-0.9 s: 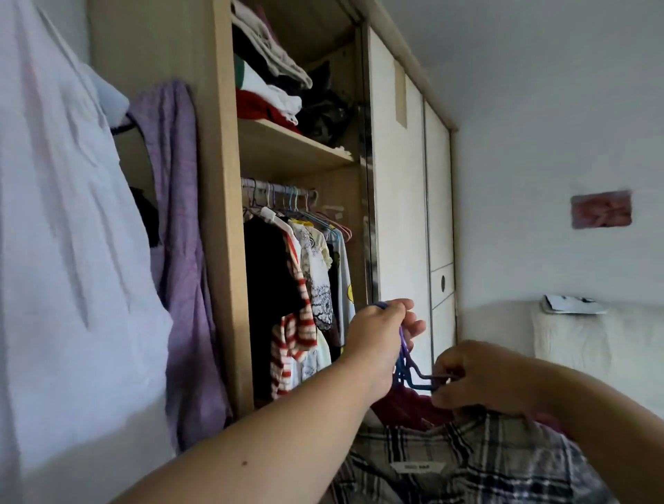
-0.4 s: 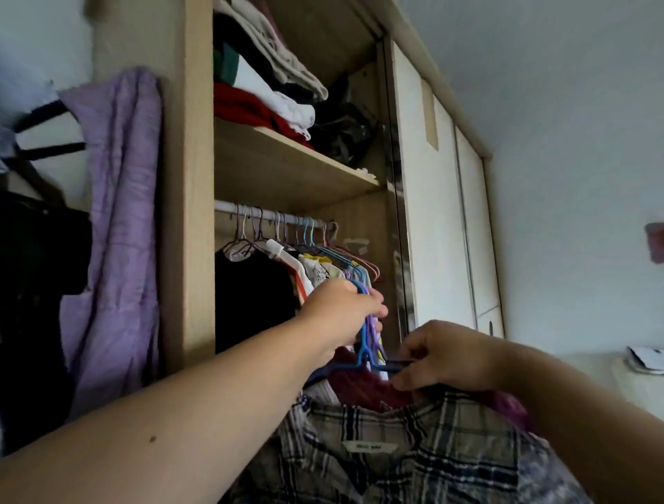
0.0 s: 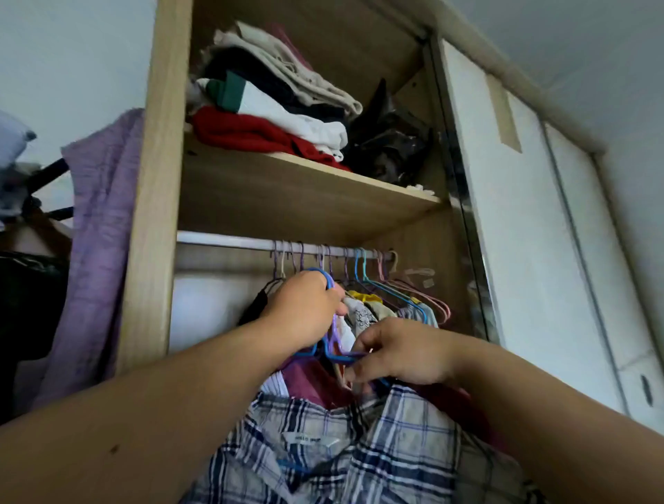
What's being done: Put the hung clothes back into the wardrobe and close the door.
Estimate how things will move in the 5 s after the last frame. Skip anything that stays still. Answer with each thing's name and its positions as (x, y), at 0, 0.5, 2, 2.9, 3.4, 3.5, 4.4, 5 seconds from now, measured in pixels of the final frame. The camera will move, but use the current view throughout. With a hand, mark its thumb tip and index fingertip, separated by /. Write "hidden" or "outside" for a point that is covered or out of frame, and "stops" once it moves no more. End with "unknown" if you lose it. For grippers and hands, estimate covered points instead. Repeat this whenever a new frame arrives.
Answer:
bunch of shirts on hangers: (348, 445) (323, 366) (244, 311) (269, 318) (341, 327) stops
white sliding wardrobe door: (534, 249) (534, 249) (534, 249) (534, 249) (534, 249) (592, 245) (562, 271) (472, 275)
left hand: (340, 289)/(347, 306) (302, 248)/(297, 261) (220, 244)/(211, 237) (282, 242)/(270, 228) (466, 285)/(448, 244) (494, 299)/(470, 260) (472, 314)/(458, 292) (399, 322)/(386, 297)
right hand: (342, 374)/(353, 380) (312, 306)/(321, 305) (239, 272)/(238, 275) (300, 244)/(294, 219) (456, 248)/(471, 208) (470, 253)/(487, 216) (449, 273)/(462, 234) (375, 272)/(395, 225)

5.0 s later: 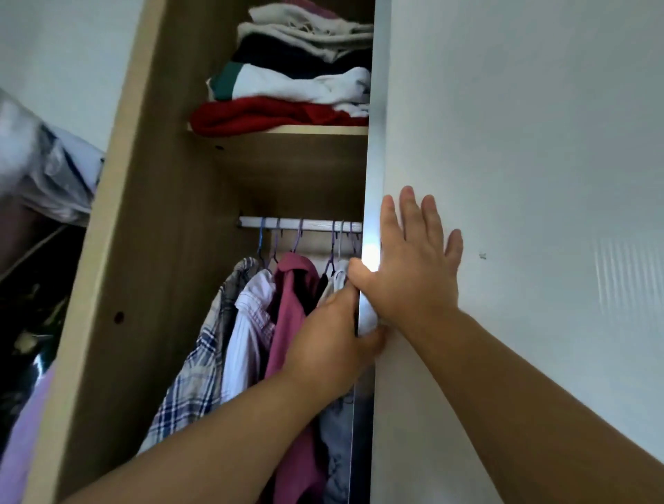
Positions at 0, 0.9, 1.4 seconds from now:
white sliding wardrobe door: (524, 260) (344, 247) (306, 247)
left hand: (385, 323)/(376, 287) (176, 300)/(89, 219) (124, 296)/(78, 223)
right hand: (346, 252)/(388, 186) (190, 313)/(224, 264) (168, 328)/(208, 268)

